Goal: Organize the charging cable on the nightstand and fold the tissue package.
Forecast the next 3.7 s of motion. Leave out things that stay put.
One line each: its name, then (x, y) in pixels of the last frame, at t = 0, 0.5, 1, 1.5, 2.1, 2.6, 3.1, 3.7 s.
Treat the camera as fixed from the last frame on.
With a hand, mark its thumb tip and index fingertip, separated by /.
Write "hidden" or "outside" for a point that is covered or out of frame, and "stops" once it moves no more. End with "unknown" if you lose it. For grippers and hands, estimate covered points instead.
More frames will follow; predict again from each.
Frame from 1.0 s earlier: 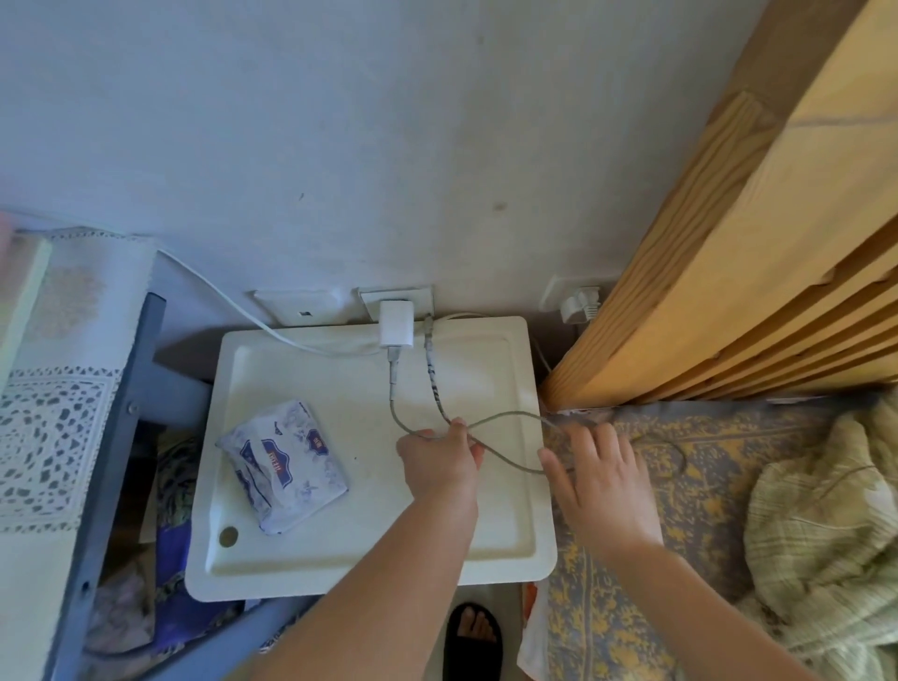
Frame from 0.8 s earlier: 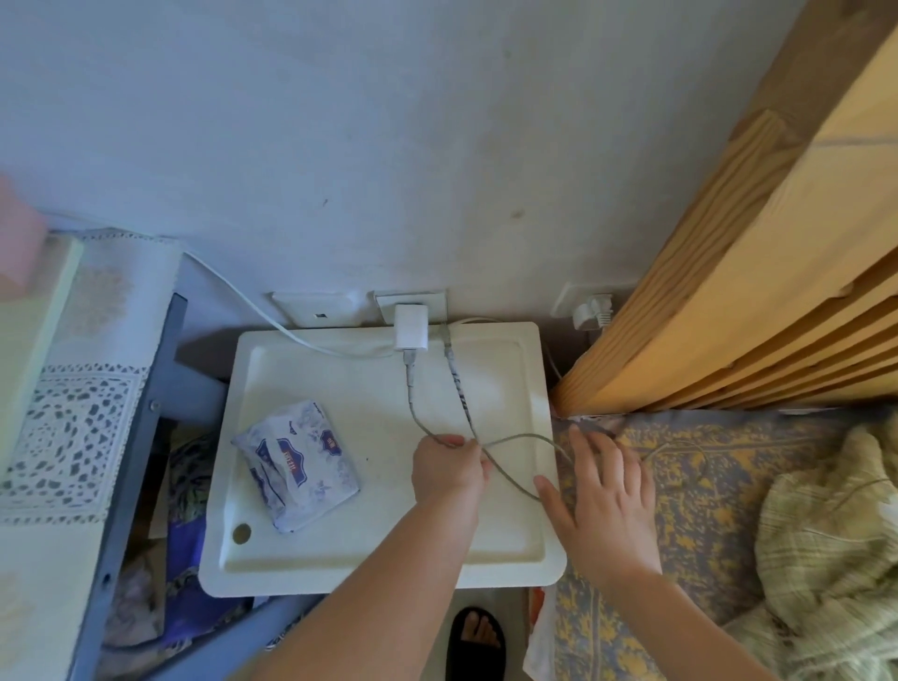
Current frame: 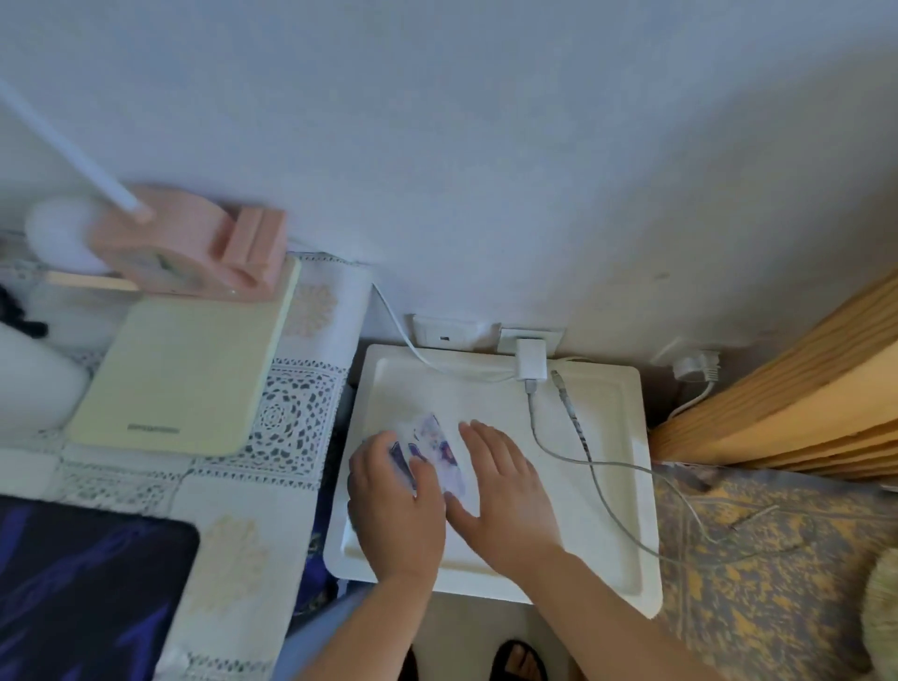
white and purple tissue package: (425, 456) (414, 451) (473, 452) (461, 443) (415, 394) stops
left hand: (411, 453)/(396, 433) (432, 456)/(393, 430) (472, 458)/(461, 435) (437, 463)/(415, 442) (387, 426)/(348, 409) (405, 416)/(379, 382) (457, 415)/(443, 379) (472, 409)/(452, 362)
right hand: (443, 485)/(464, 418) (405, 495)/(441, 432) (455, 513)/(506, 443) (445, 485)/(495, 429) (461, 421)/(458, 359) (435, 432)/(462, 366) (479, 490)/(504, 455) (484, 494)/(506, 447)

